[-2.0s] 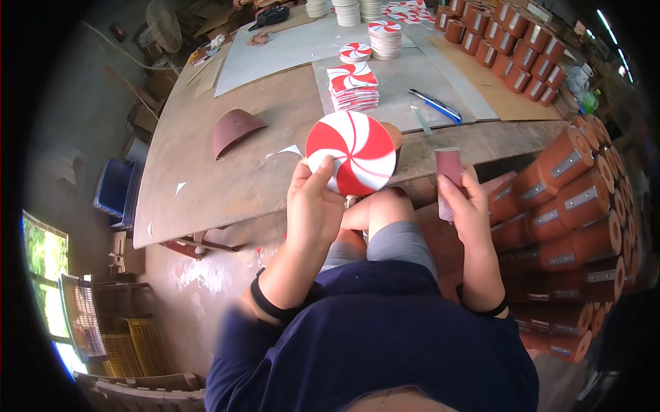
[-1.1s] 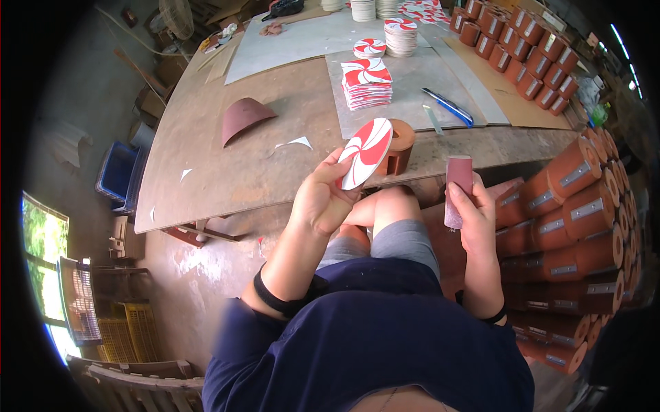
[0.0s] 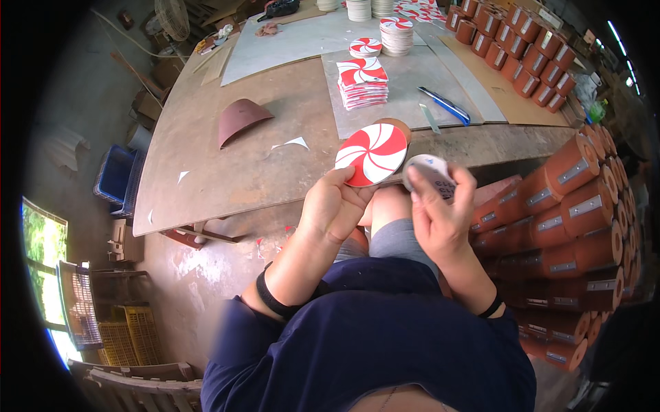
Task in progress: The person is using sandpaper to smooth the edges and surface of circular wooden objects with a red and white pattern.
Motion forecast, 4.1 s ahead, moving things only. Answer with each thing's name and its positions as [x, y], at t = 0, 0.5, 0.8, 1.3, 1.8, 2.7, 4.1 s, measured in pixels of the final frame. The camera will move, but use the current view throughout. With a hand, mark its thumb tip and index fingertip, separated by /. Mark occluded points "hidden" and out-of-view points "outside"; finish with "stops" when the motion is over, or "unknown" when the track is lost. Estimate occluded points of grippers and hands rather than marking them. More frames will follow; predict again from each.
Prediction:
red and white swirl wooden disc: [371, 154] [370, 156] [371, 157] [378, 163] [386, 169] [384, 226] [366, 199]
small folded sandpaper piece: [431, 178] [411, 185] [434, 173] [423, 186] [443, 181] [459, 222] [408, 229]
right hand: [418, 195]/[415, 171] [391, 209]/[397, 178] [420, 186]/[423, 159] [406, 204]/[411, 176] [434, 192]/[427, 172] [441, 225]/[438, 218] [400, 229]/[390, 224]

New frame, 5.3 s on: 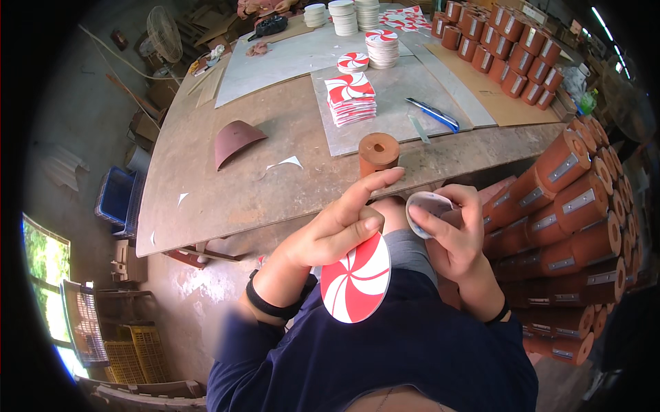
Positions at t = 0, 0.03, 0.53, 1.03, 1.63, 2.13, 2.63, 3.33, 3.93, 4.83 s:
red and white swirl wooden disc: [355, 276] [354, 276] [331, 258] [348, 247] [345, 251] [349, 284] [354, 172] [336, 134] [330, 121] [337, 53]
small folded sandpaper piece: [431, 212] [432, 220] [436, 205] [439, 196] [402, 259] [410, 243] [445, 201] [442, 200] [440, 197] [432, 162]
left hand: [376, 226]/[391, 183] [375, 225]/[391, 181] [368, 209]/[389, 167] [371, 185]/[387, 168] [378, 189]/[397, 163] [386, 223]/[411, 172] [336, 150]/[340, 147] [311, 150]/[313, 136] [313, 145]/[318, 136] [325, 60]/[325, 60]
right hand: [424, 223]/[415, 209] [421, 232]/[411, 220] [426, 220]/[417, 202] [426, 214]/[421, 197] [391, 261]/[383, 258] [413, 248]/[397, 241] [436, 214]/[435, 195] [435, 214]/[437, 198] [433, 212]/[435, 197] [423, 191]/[422, 176]

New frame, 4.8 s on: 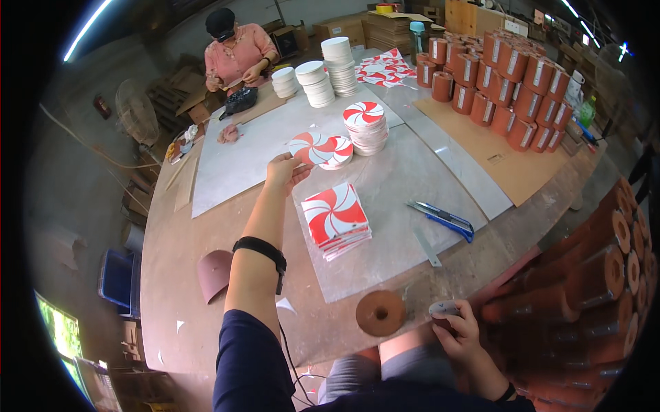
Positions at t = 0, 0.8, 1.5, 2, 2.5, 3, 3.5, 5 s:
red and white swirl wooden disc: [311, 148] [330, 145] stops
small folded sandpaper piece: [444, 311] [421, 301] [419, 282] [436, 277] [466, 258] [462, 256] [451, 262] [451, 262]
bare metal blade: [427, 247] [427, 247] [427, 247] [427, 247] [427, 247] [427, 247] [427, 247] [448, 238]
disc with square red and white swirl sheet: [333, 212] [333, 212] [333, 212] [333, 212] [333, 212] [333, 212] [333, 212] [330, 199]
left hand: [299, 157]/[300, 154] [320, 162]/[303, 149] [309, 297]/[309, 283] [309, 315]/[311, 311] [308, 319]/[310, 316] [306, 302]/[307, 295] [316, 208]/[303, 221] [320, 203]/[299, 203]
right hand: [435, 328]/[433, 315] [420, 322]/[418, 305] [412, 298]/[413, 272] [430, 283]/[434, 262] [455, 252]/[471, 237] [462, 257]/[481, 242] [440, 320]/[444, 305] [443, 261]/[442, 259]

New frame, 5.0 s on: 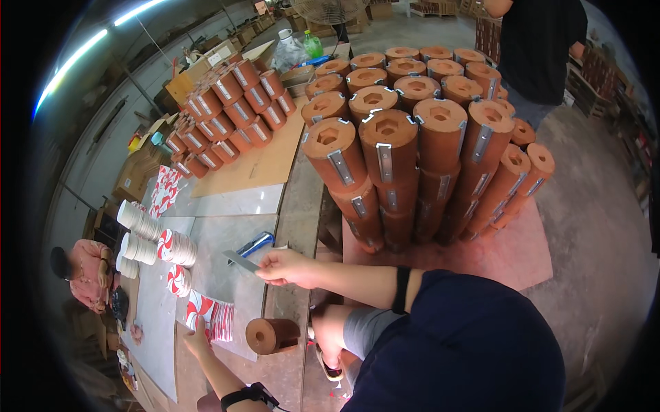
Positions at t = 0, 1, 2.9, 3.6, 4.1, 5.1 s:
bare metal blade: [244, 263] [295, 257] [308, 263] [297, 352] [304, 395] [301, 392]
disc with square red and white swirl sheet: [198, 311] [199, 314] [209, 398] [280, 400] stops
left hand: [202, 318]/[197, 330] [203, 329]/[207, 335] [231, 398]/[217, 389] [281, 397]/[283, 384] [291, 392]/[300, 390] [292, 398]/[304, 397]
right hand: [257, 275]/[261, 274] [315, 266]/[314, 263] [318, 281]/[316, 280] [314, 350]/[306, 349] [324, 378]/[307, 387] [321, 366]/[305, 387]

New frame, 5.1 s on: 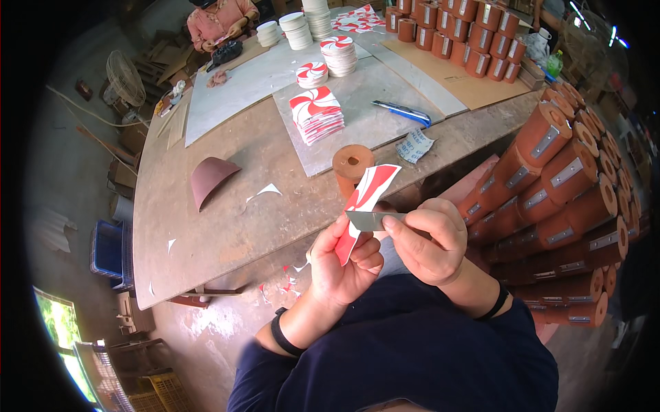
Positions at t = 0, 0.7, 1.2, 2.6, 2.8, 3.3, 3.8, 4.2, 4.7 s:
bare metal blade: [373, 220] [381, 221] [375, 225] [391, 221] [392, 217] [398, 209] [398, 204] [403, 203] [408, 208]
disc with square red and white swirl sheet: [362, 209] [362, 211] [369, 212] [366, 215] [366, 216] [369, 220] [369, 224] [371, 228] [373, 237]
left hand: [338, 221]/[352, 230] [342, 220]/[357, 227] [345, 223]/[360, 227] [344, 223]/[368, 213] [348, 218]/[368, 219] [350, 224]/[372, 211] [348, 234]/[373, 213] [352, 232]/[378, 214] [357, 248]/[375, 213]
right hand: [402, 225]/[391, 220] [398, 230]/[396, 218] [398, 240]/[395, 223] [408, 233]/[408, 220] [416, 222]/[409, 218] [418, 222]/[415, 210] [425, 219]/[422, 206] [427, 216]/[427, 207] [428, 219]/[428, 209]

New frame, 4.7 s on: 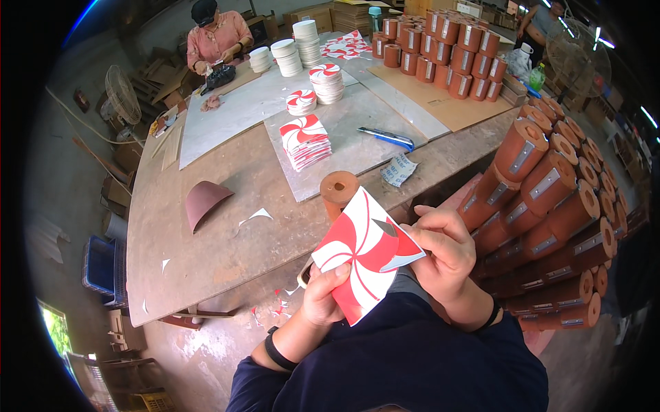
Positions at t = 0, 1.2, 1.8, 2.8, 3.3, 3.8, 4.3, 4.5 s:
bare metal blade: [387, 228] [390, 255] [387, 262] [387, 236] [387, 250] [392, 258] [369, 259] [377, 255]
disc with square red and white swirl sheet: [357, 255] [359, 282] [357, 286] [362, 265] [366, 284] [362, 274] [354, 272] [350, 270]
left hand: [342, 266]/[359, 234] [342, 291]/[367, 249] [338, 294]/[364, 253] [350, 271]/[362, 240] [355, 293]/[370, 245] [350, 276]/[364, 240] [344, 268]/[362, 238] [346, 268]/[363, 238]
right hand: [407, 237]/[404, 227] [405, 256]/[405, 253] [401, 261]/[399, 253] [407, 238]/[405, 232] [407, 249]/[405, 243] [412, 253]/[408, 249] [401, 259]/[397, 247] [402, 261]/[398, 250]

